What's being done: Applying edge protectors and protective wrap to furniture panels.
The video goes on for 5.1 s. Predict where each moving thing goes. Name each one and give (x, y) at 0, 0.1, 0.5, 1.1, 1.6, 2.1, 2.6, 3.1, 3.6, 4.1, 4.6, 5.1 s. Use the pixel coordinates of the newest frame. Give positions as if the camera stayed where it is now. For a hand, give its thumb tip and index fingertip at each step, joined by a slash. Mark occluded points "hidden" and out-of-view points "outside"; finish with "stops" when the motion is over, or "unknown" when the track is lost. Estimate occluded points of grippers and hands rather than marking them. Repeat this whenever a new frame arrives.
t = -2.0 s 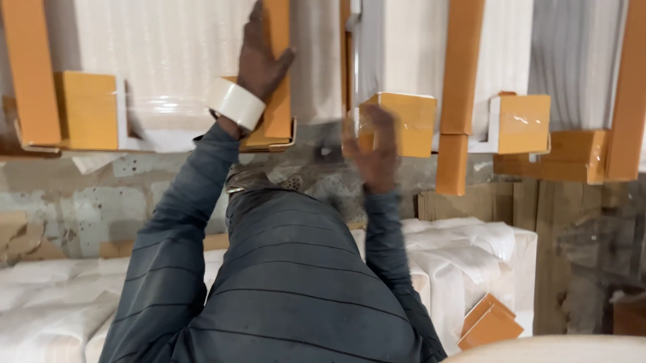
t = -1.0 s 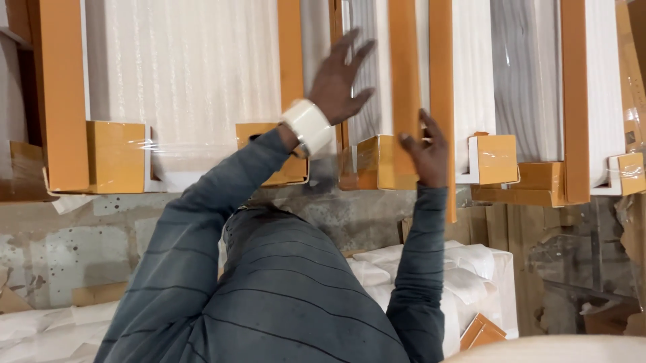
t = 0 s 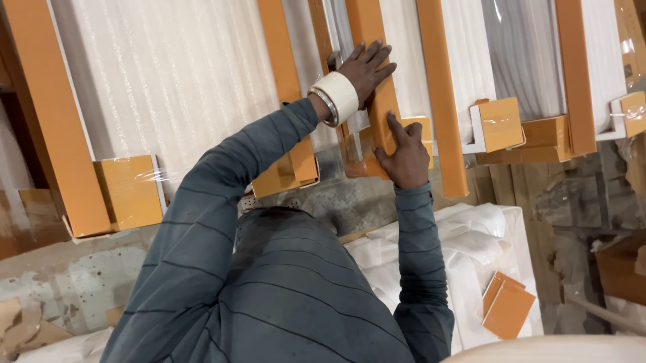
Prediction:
long orange edge protector: (378, 81) (378, 83) (397, 108) (399, 125) (283, 142) stops
long orange edge protector: (440, 96) (440, 96) (440, 96) (440, 96) (440, 96) (450, 131) (440, 92) (445, 79) (437, 82) (429, 98) (439, 121) (430, 126)
left hand: (363, 89)/(394, 62) (367, 88)/(395, 64) (394, 160)/(395, 138) (386, 184)/(378, 158) (378, 185)/(365, 159) (418, 111)/(412, 73) (419, 58)/(394, 17) (437, 46)/outside (428, 35)/outside (431, 104)/(407, 57) (438, 96)/(414, 67) (431, 99)/(420, 80)
right hand: (375, 149)/(391, 112) (378, 152)/(392, 113) (398, 144)/(413, 106) (378, 143)/(399, 112) (385, 148)/(401, 128) (426, 176)/(446, 149) (436, 163)/(458, 138) (446, 161)/(460, 138) (450, 145)/(448, 128) (430, 181)/(440, 136) (428, 168)/(440, 141) (423, 171)/(435, 147)

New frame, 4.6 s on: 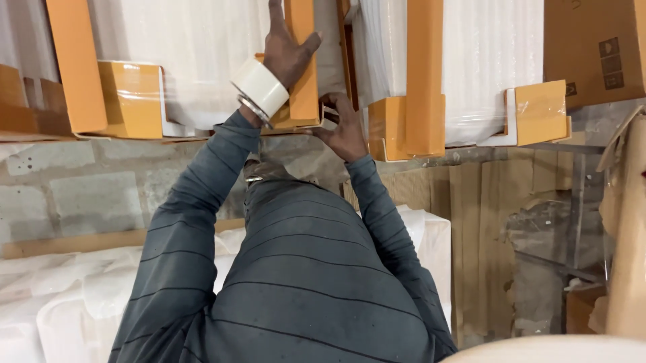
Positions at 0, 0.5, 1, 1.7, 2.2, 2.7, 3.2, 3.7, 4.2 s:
long orange edge protector: (303, 66) (303, 74) (298, 70) (287, 21) stops
long orange edge protector: (425, 79) (425, 79) (425, 79) (416, 53) (381, 31) (375, 33) (377, 36) (383, 52) (367, 74)
left hand: (318, 36)/outside (315, 43)/(296, 12) (307, 39)/(288, 5) (304, 42)/outside (362, 39)/outside (361, 22)/outside (360, 22)/outside (370, 48)/(384, 18) (362, 175)/(366, 138)
right hand: (306, 130)/(322, 98) (301, 133)/(318, 105) (352, 118)/(367, 86) (415, 105)/(446, 73) (374, 106)/(401, 71) (376, 119)/(397, 76) (371, 112)/(391, 68) (377, 113)/(398, 72) (364, 117)/(385, 77)

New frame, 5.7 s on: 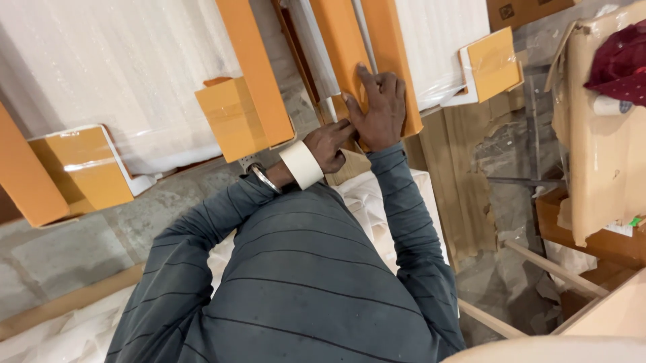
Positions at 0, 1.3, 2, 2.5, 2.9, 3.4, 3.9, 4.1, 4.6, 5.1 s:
long orange edge protector: (343, 55) outside stops
long orange edge protector: (392, 55) (422, 27) outside outside outside outside outside outside outside outside
left hand: (339, 153)/(357, 126) (406, 83)/(400, 57) (397, 109)/(401, 79) (397, 110)/(402, 82) (399, 111)/(401, 84) outside outside outside outside outside
right hand: (344, 94)/(361, 64) (424, 89)/(438, 50) (437, 49)/(454, 18) (444, 36)/(446, 6) (471, 21)/(455, 8) outside outside outside outside (454, 9)/outside

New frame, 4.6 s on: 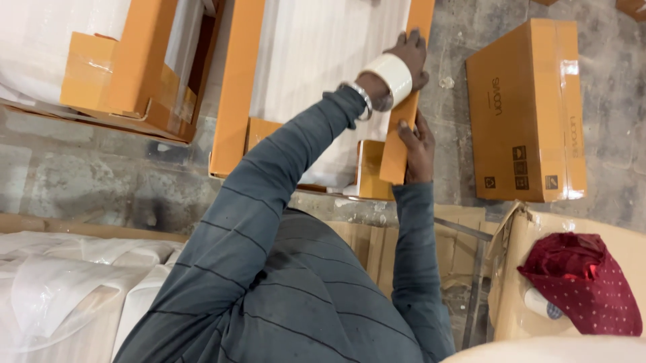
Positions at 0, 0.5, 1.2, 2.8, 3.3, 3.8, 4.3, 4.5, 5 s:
long orange edge protector: (407, 99) (414, 115) (414, 130) (391, 154) (340, 131) stops
short orange edge protector: hidden hidden hidden hidden hidden hidden (342, 170) (296, 211) (259, 211)
left hand: (424, 76)/(420, 37) (416, 79)/(414, 46) (418, 76)/(417, 44) (387, 134)/(368, 87) unknown
right hand: (401, 124)/(408, 104) (396, 132)/(406, 113) (399, 130)/(405, 110) (362, 203)/(388, 177) (395, 251)/(407, 242) (411, 247)/(422, 243) (310, 191)/(324, 147) (292, 224)/(288, 186) (247, 224)/(250, 191)

